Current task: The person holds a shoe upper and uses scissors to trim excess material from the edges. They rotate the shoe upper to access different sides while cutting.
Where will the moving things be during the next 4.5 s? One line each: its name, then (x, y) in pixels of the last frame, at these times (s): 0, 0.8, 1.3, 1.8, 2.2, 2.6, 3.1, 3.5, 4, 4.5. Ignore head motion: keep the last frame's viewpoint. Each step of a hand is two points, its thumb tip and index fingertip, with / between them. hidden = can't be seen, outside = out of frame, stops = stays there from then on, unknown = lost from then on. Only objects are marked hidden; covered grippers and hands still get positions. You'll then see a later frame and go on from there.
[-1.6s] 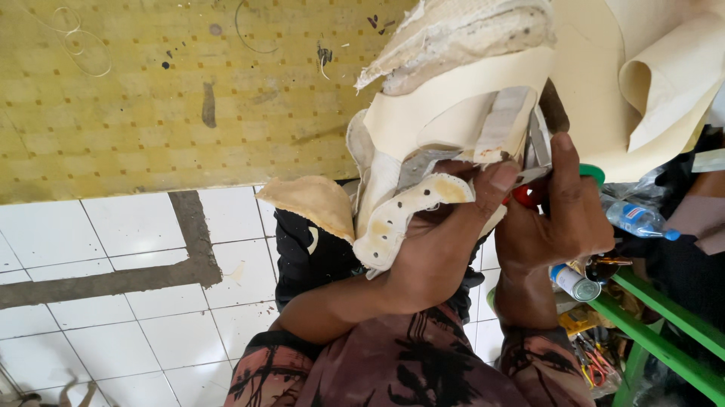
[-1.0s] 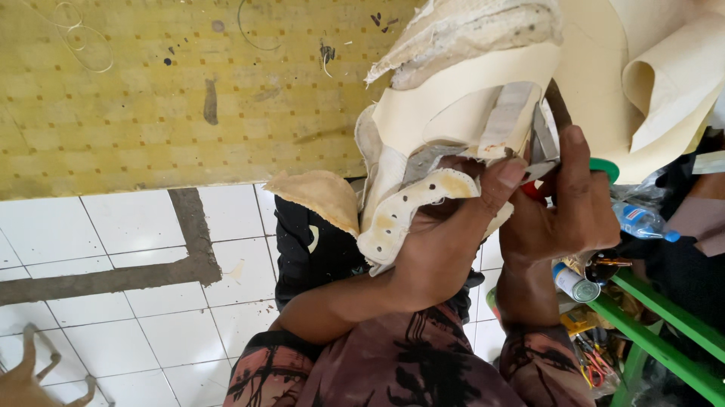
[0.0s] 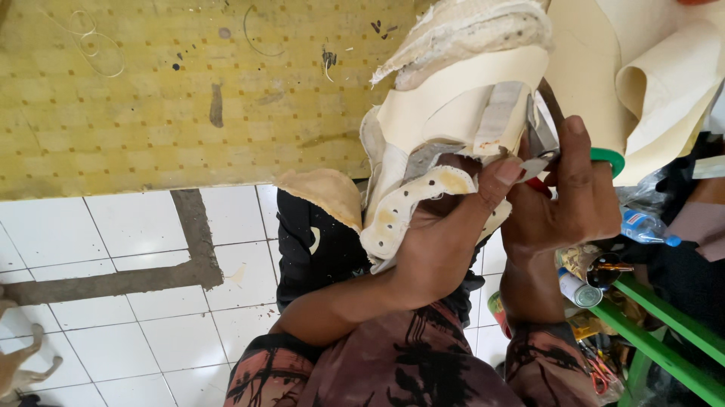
cream shoe upper: (439, 131) (434, 132) (392, 154) (377, 110) (370, 108) (373, 108) (373, 101) (376, 100) (375, 102) (374, 106)
scissors with red and green handles: (546, 162) (542, 154) (546, 164) (449, 179) (439, 200) (442, 193) (446, 190) stops
left hand: (510, 172)/(505, 147) (510, 172)/(518, 148) (451, 196)/(451, 182) (430, 135)/(440, 125) (422, 120)/(440, 103) (430, 130)/(449, 130) (429, 127)/(447, 122) (428, 129)/(441, 116) (428, 133)/(442, 117) (428, 140)/(436, 112)
right hand: (537, 158)/(579, 133) (529, 152)/(570, 124) (502, 186)/(550, 112) (447, 203)/(438, 158) (476, 236)/(411, 227) (480, 227)/(410, 224) (486, 219)/(415, 222) (486, 220)/(414, 221) (487, 219)/(415, 220) (485, 222)/(422, 220)

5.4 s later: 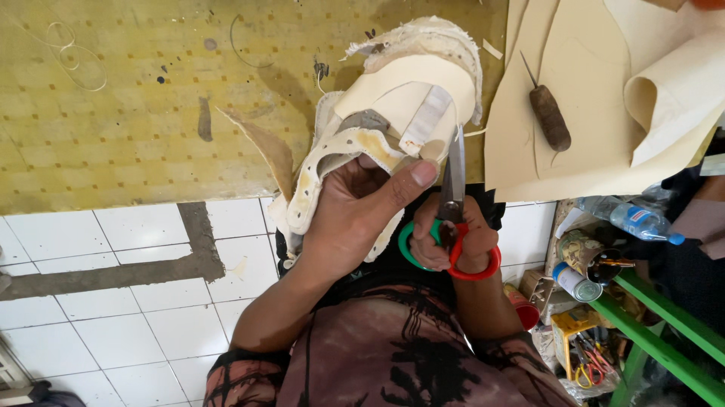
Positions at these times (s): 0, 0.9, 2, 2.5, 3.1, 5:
cream shoe upper: (365, 129) (366, 134) (367, 145) (364, 153) (358, 157) (299, 231)
scissors with red and green handles: (451, 208) (458, 211) (472, 212) (477, 217) (480, 219) (485, 280)
left hand: (427, 178)/(431, 147) (432, 183)/(435, 158) (435, 196)/(434, 188) (433, 204)/(435, 194) (411, 196)/(418, 196) (324, 271)/(382, 262)
right hand: (489, 246)/(420, 238) (502, 247)/(428, 242) (491, 249)/(441, 242) (517, 259)/(447, 247) (509, 256)/(449, 250) (526, 327)/(461, 308)

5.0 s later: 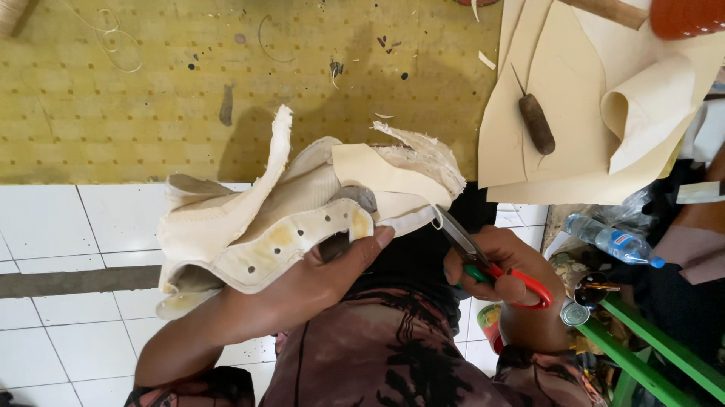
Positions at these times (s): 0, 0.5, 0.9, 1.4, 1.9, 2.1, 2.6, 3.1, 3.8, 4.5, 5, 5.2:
cream shoe upper: (304, 215) (293, 224) (293, 225) (295, 228) (293, 233) (289, 231) (277, 228) (277, 236) (302, 161) (306, 153) (306, 157) (304, 158)
scissors with red and green handles: (478, 259) (481, 270) (485, 280) (486, 280) (487, 280) (487, 281) (485, 280) (481, 282) (449, 232) (491, 164) (484, 149) (488, 160)
left hand: (325, 254)/(381, 248) (329, 269)/(383, 257) (332, 271)/(385, 261) (338, 280)/(385, 260) (341, 292)/(391, 269) (326, 287)/(387, 258) (311, 266)/(371, 236) (312, 267)/(372, 244) (378, 191)/(351, 211) (402, 177)/(381, 191) (395, 163)/(405, 151) (393, 164)/(397, 155)
right hand: (514, 293)/(455, 291) (516, 308)/(454, 300) (522, 313)/(459, 311) (534, 311)/(460, 310) (527, 317)/(460, 313) (527, 317)/(461, 314) (521, 322)/(461, 312) (514, 317)/(460, 314) (458, 275)/(424, 248) (428, 167)/(488, 150) (420, 159)/(466, 137) (437, 180)/(476, 153)

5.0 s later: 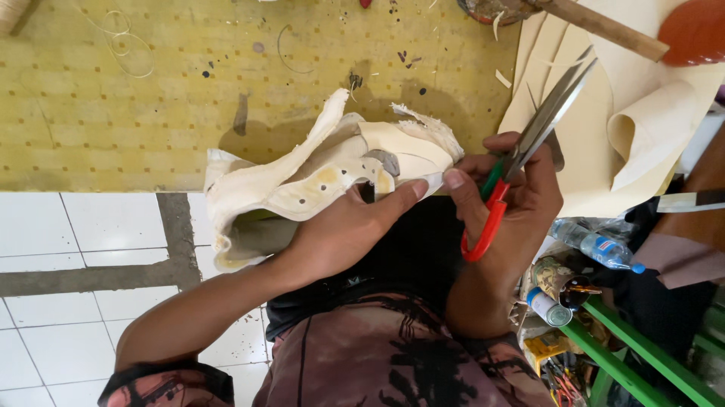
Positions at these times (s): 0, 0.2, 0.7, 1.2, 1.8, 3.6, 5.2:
cream shoe upper: (328, 172) (326, 173) (328, 176) (327, 175) (329, 176) (334, 197) (340, 180)
scissors with red and green handles: (509, 170) (516, 182) (426, 250) (459, 249) (465, 244) (511, 205) (474, 246)
left hand: (423, 182)/(427, 168) (421, 183)/(417, 171) (428, 194)/(426, 188) (421, 181)/(419, 185) (424, 184)/(409, 191) (423, 215)/(434, 185) (384, 202)/(440, 194)
right hand: (443, 176)/(490, 157) (465, 200)/(501, 174) (474, 260)/(410, 289) (503, 293)/(426, 275) (504, 275)/(435, 273) (460, 178)/(482, 183) (516, 282)/(447, 270)

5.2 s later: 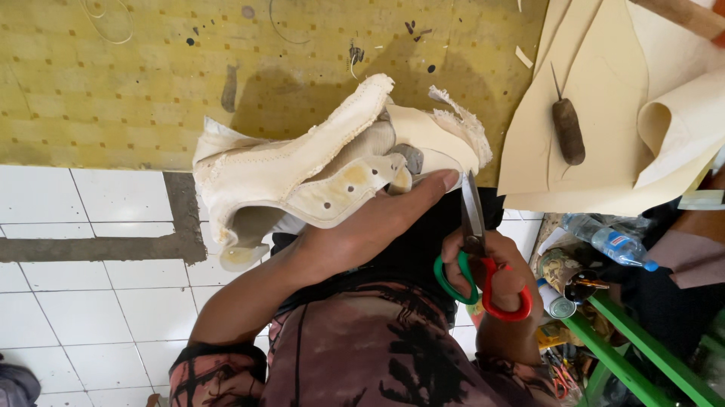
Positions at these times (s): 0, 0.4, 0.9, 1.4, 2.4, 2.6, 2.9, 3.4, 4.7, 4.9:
scissors with red and green handles: (475, 243) (479, 242) (486, 245) (489, 248) (498, 252) (499, 253) (500, 254) (500, 250) (499, 252) (506, 250)
left hand: (383, 189)/(444, 184) (364, 171)/(431, 169) (397, 196)/(450, 192) (456, 200)/(438, 152) (446, 225)/(446, 187) (453, 227)/(445, 164) (391, 201)/(440, 195) (448, 204)/(433, 189) (446, 207)/(429, 196) (447, 206)/(431, 199)
right hand: (517, 287)/(445, 266) (523, 283)/(450, 267) (542, 285)/(460, 275) (547, 285)/(463, 276) (558, 285)/(478, 283) (565, 289)/(481, 284) (565, 288)/(482, 286) (546, 273)/(479, 280) (538, 268)/(481, 282) (533, 283)/(488, 280)

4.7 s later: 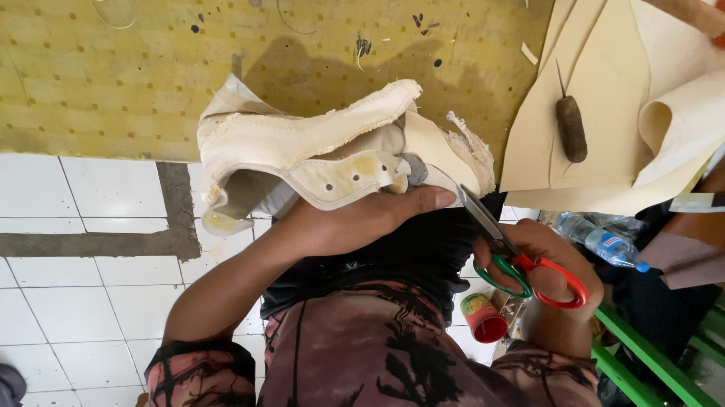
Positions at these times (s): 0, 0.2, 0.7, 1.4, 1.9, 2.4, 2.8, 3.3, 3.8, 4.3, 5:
cream shoe upper: (342, 151) (343, 152) (343, 137) (342, 176) (392, 153) (403, 129) (397, 126) stops
scissors with red and green handles: (503, 246) (510, 244) (485, 251) (545, 152) (555, 161) (463, 221) (467, 219) (459, 221) stops
left hand: (455, 198)/(434, 189) (455, 197)/(436, 192) (455, 170)/(443, 152) (444, 202)/(418, 230) (465, 187)/(477, 184) (461, 160)/(447, 220) (457, 157)/(433, 220) (457, 154)/(433, 219) (454, 157)/(446, 208) (453, 149)/(441, 209) (453, 150)/(445, 210)
right hand: (544, 261)/(484, 277) (538, 276)/(491, 275) (525, 297)/(458, 274) (489, 164)/(510, 162) (495, 176)/(545, 148) (502, 267)/(434, 232) (511, 259)/(435, 233) (505, 259)/(431, 238) (504, 254)/(430, 234) (512, 250)/(434, 238) (505, 257)/(431, 239)

